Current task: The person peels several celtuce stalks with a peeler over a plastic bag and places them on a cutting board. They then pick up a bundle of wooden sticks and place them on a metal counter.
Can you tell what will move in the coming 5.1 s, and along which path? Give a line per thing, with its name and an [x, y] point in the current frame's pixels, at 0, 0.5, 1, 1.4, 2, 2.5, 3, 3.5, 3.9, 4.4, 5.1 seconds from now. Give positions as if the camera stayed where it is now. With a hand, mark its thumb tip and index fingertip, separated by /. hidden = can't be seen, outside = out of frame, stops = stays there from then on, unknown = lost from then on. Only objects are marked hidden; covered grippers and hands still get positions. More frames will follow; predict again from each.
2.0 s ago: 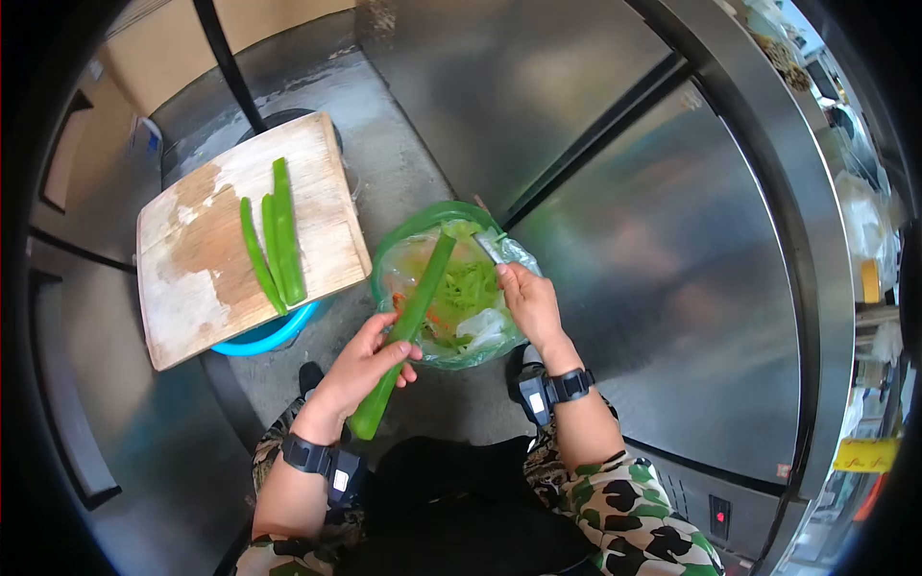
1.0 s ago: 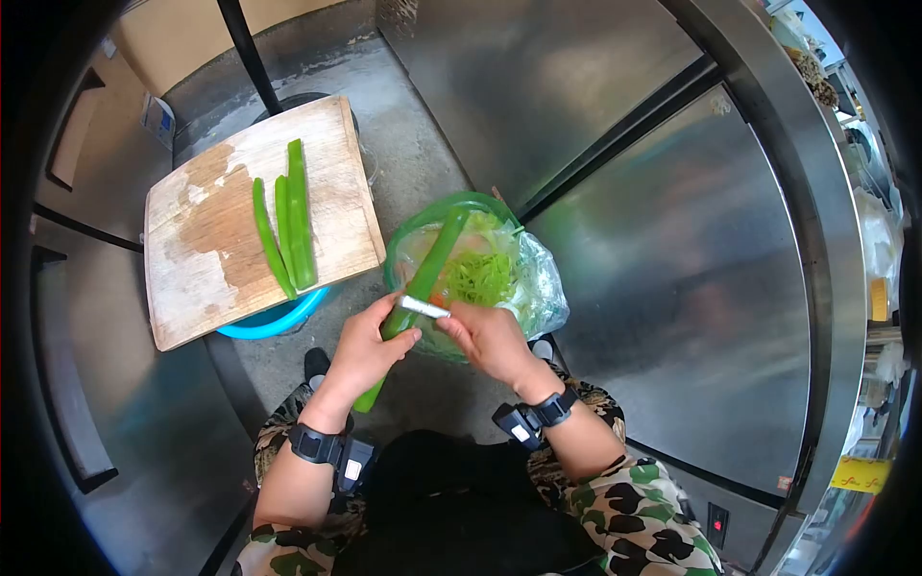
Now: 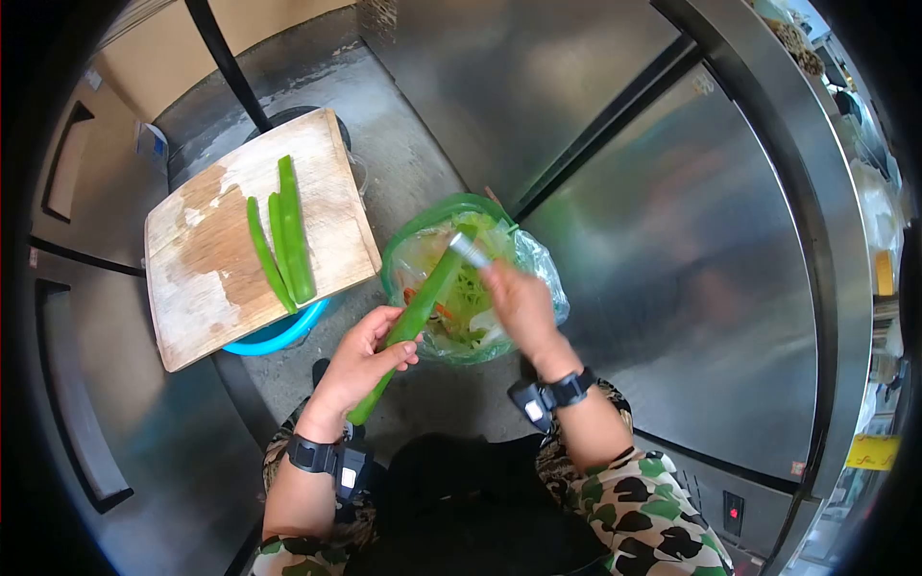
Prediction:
long green celtuce stalk: [411, 321] [405, 308] [417, 324] [407, 316] [402, 315] [406, 314] [393, 306] [388, 304] [412, 318] stops
metal vegetable peeler: [475, 256] [427, 321] [494, 243] [432, 307] [491, 247] [460, 278] [447, 285] [472, 264] [424, 332] [470, 270] [504, 242]
left hand: [414, 348]/[415, 318] [412, 338]/[416, 312] [414, 346]/[424, 314] [412, 341]/[411, 306] [410, 340]/[405, 302] [408, 340]/[403, 302] [386, 333]/[383, 291] [401, 326]/[398, 291] [427, 357]/[425, 307] [420, 352]/[411, 296] [419, 362]/[408, 297]
right hand: [483, 273]/[494, 284] [439, 333]/[452, 330] [503, 256]/[509, 271] [447, 311]/[461, 313] [494, 266]/[499, 281] [468, 287]/[483, 295] [456, 299]/[473, 304] [481, 278]/[489, 290] [438, 339]/[454, 338] [476, 287]/[488, 297] [507, 259]/[516, 271]

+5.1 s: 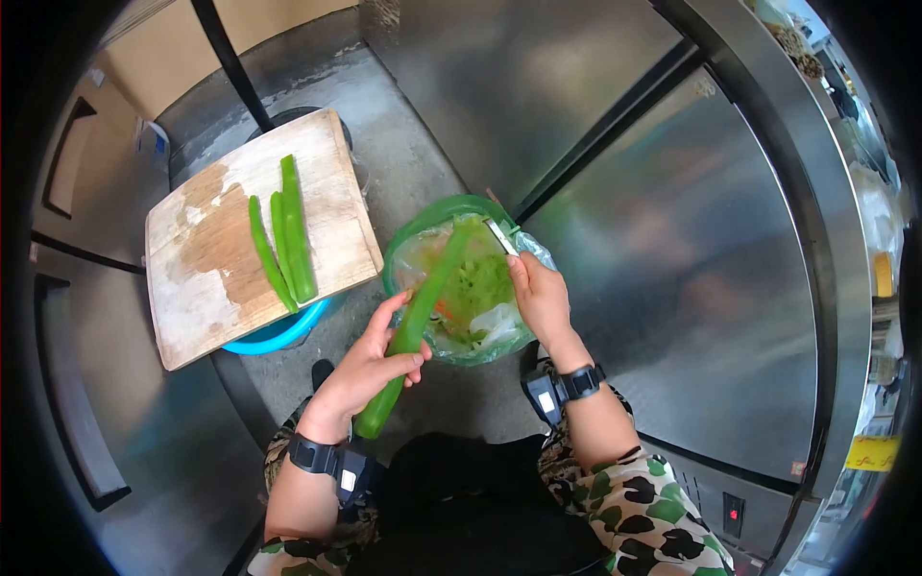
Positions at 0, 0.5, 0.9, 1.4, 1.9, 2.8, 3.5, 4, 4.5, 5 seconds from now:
long green celtuce stalk: [416, 320] [429, 333] [441, 350] [401, 295] [388, 307] [418, 345] [419, 347] [430, 350] [418, 338] [433, 339]
metal vegetable peeler: [506, 243] [505, 246] [492, 243] [516, 242] [474, 259] [504, 252] [497, 251] [491, 251] [471, 279] [506, 241]
left hand: [421, 361]/[410, 296] [433, 368]/[435, 316] [444, 384]/[447, 329] [407, 296]/[423, 274] [360, 276]/[404, 280] [404, 320]/[429, 338] [404, 320]/[434, 334] [417, 326]/[440, 343] [403, 320]/[427, 322] [418, 334]/[438, 338]
right hand: [509, 260]/[518, 272] [509, 262]/[521, 271] [488, 257]/[477, 262] [532, 240]/[513, 246] [481, 279]/[467, 298] [511, 267]/[518, 282] [501, 269]/[509, 286] [499, 267]/[505, 280] [483, 290]/[492, 315] [508, 257]/[517, 271]

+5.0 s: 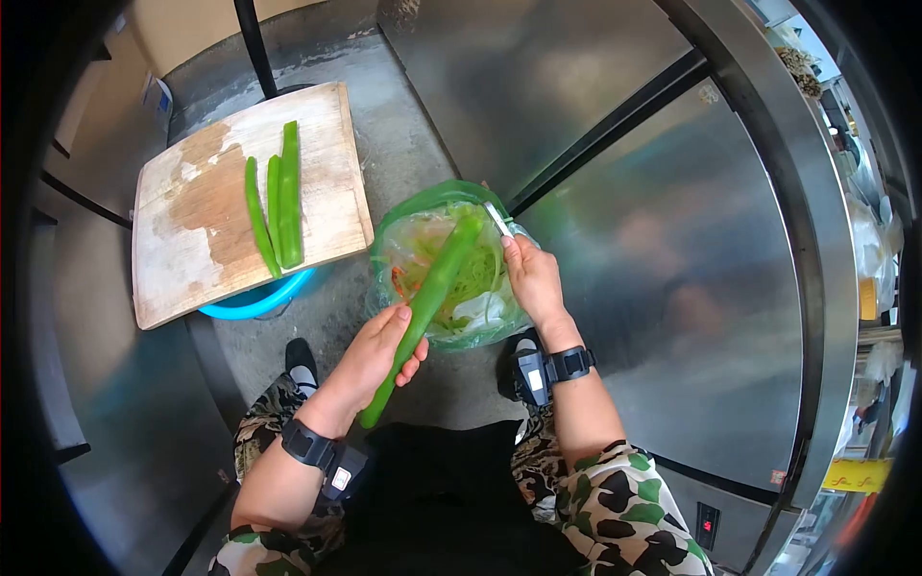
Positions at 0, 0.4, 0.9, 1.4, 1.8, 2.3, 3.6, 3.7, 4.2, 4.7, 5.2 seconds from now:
long green celtuce stalk: [421, 314] [408, 303] [405, 304] [429, 305] [405, 296] [407, 299] [420, 302] [411, 294] [412, 305] [390, 292] [425, 310]
metal vegetable peeler: [501, 226] [436, 286] [466, 255] [512, 227] [432, 296] [492, 233] [517, 223] [487, 236] [502, 229] [483, 244] [508, 223]
left hand: [406, 306]/[425, 314] [398, 296]/[413, 290] [408, 301]/[420, 296] [422, 316]/[427, 294] [407, 297]/[415, 280] [397, 292]/[425, 289] [412, 308]/[423, 290] [408, 307]/[413, 284] [414, 316]/[412, 277] [383, 283]/[399, 287] [407, 295]/[427, 312]
right hand: [502, 242]/[509, 258] [443, 299]/[454, 306] [473, 273]/[479, 290] [513, 242]/[519, 255] [447, 304]/[455, 309] [499, 250]/[503, 267] [517, 238]/[516, 258] [493, 255]/[496, 276] [507, 245]/[510, 257] [491, 261]/[495, 277] [512, 239]/[512, 254]

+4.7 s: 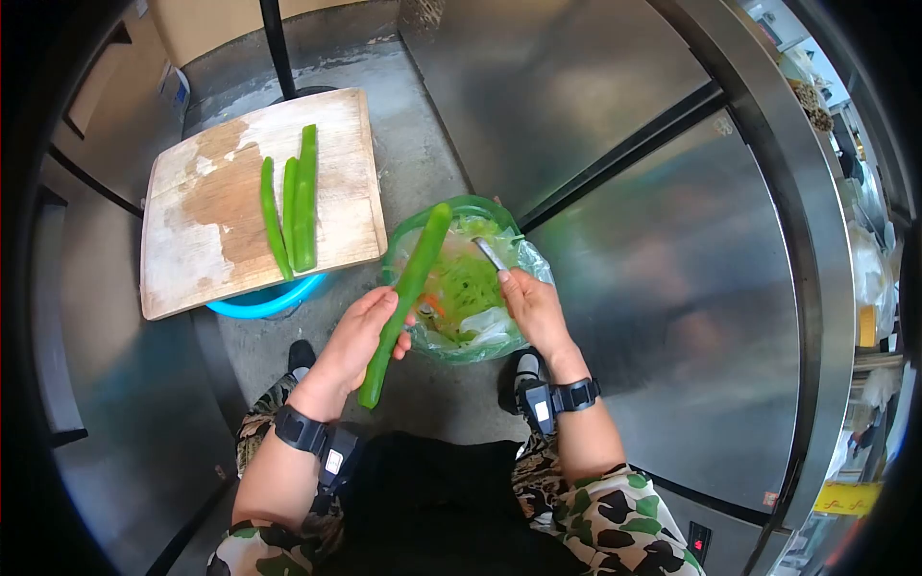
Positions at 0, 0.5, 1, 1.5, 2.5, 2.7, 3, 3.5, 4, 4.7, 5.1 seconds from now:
long green celtuce stalk: [402, 302] [435, 322] [418, 305] [423, 328] [411, 317] [409, 306] [420, 308] [404, 305] [429, 324] [430, 321] [416, 312]
metal vegetable peeler: [494, 261] [520, 241] [444, 300] [498, 251] [507, 252] [477, 265] [435, 316] [462, 282] [516, 236] [506, 245] [495, 250]
left hand: [396, 294]/[411, 298] [418, 307]/[437, 324] [407, 294]/[425, 300] [410, 306]/[431, 313] [401, 307]/[416, 307] [395, 295]/[416, 301] [404, 296]/[426, 308] [388, 287]/[413, 299] [413, 304]/[433, 322] [420, 301]/[439, 310] [404, 296]/[422, 298]
right hand: [501, 278]/[504, 293] [523, 257]/[522, 272] [456, 309]/[466, 321] [503, 264]/[508, 277] [512, 265]/[515, 285] [486, 280]/[489, 307] [448, 324]/[458, 330] [470, 298]/[479, 314] [517, 257]/[517, 272] [510, 261]/[514, 273] [500, 272]/[501, 284]

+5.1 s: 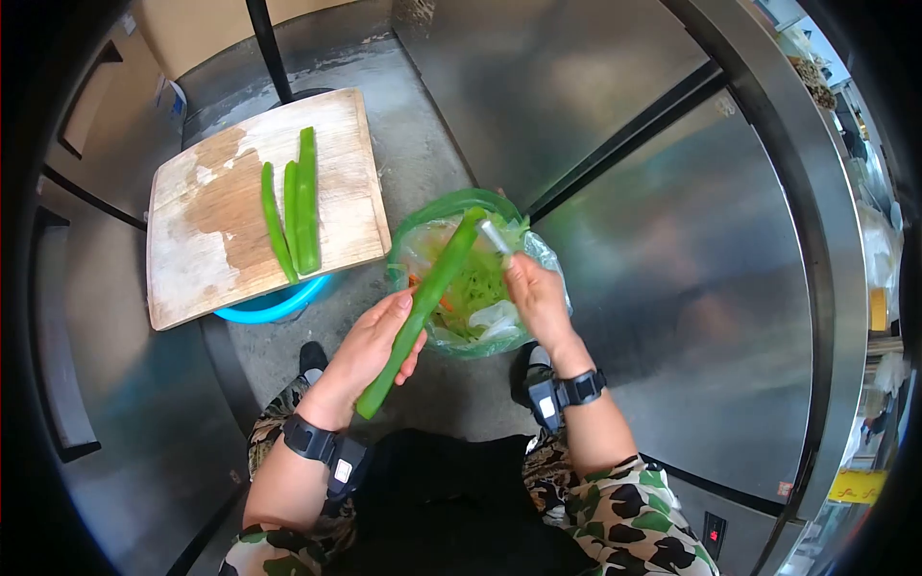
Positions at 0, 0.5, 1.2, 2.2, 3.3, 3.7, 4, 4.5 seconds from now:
long green celtuce stalk: [421, 310] [442, 315] [430, 294] [448, 314] [420, 289] [428, 308] [417, 297] [451, 294]
metal vegetable peeler: [500, 243] [527, 242] [453, 303] [533, 224] [454, 290] [514, 237] [511, 254] [503, 256]
left hand: [407, 295]/[427, 295] [432, 319]/[437, 297] [415, 292]/[445, 287] [428, 317]/[440, 315] [417, 304]/[423, 298] [426, 323]/[429, 317] [418, 325]/[409, 303] [446, 339]/[446, 288]
right hand: [505, 265]/[508, 277] [533, 253]/[536, 265] [468, 313]/[477, 313] [534, 241]/[536, 255] [464, 300]/[479, 307] [518, 253]/[523, 262] [516, 267]/[526, 277] [496, 263]/[482, 257]

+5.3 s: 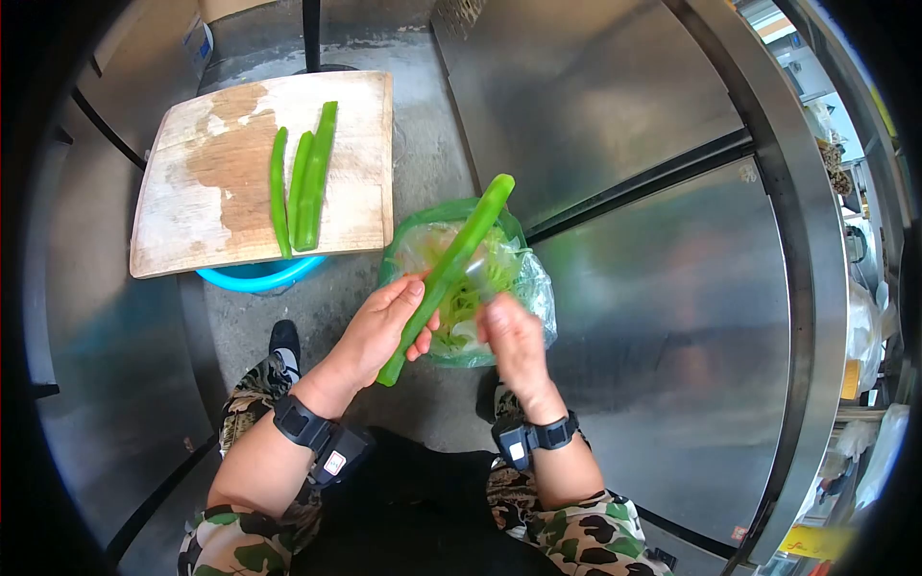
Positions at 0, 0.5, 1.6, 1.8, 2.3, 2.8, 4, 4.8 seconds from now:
long green celtuce stalk: [442, 279] [447, 297] [411, 257] [409, 248] [440, 271] [430, 260] [466, 274] [455, 256]
metal vegetable peeler: [483, 285] [544, 246] [518, 260] [503, 260] [481, 261] [440, 296] [509, 260] [448, 304]
left hand: [421, 281]/[442, 281] [436, 307]/[444, 286] [397, 300]/[403, 251] [399, 294]/[404, 243] [420, 319]/[428, 265] [418, 311]/[418, 253] [441, 301]/[453, 274] [419, 277]/[450, 276]
right hand: [489, 306]/[485, 325] [545, 263]/[539, 286] [519, 275]/[521, 292] [506, 277]/[510, 294] [485, 279]/[487, 291] [448, 307]/[463, 314] [512, 276]/[517, 293] [453, 321]/[472, 327]

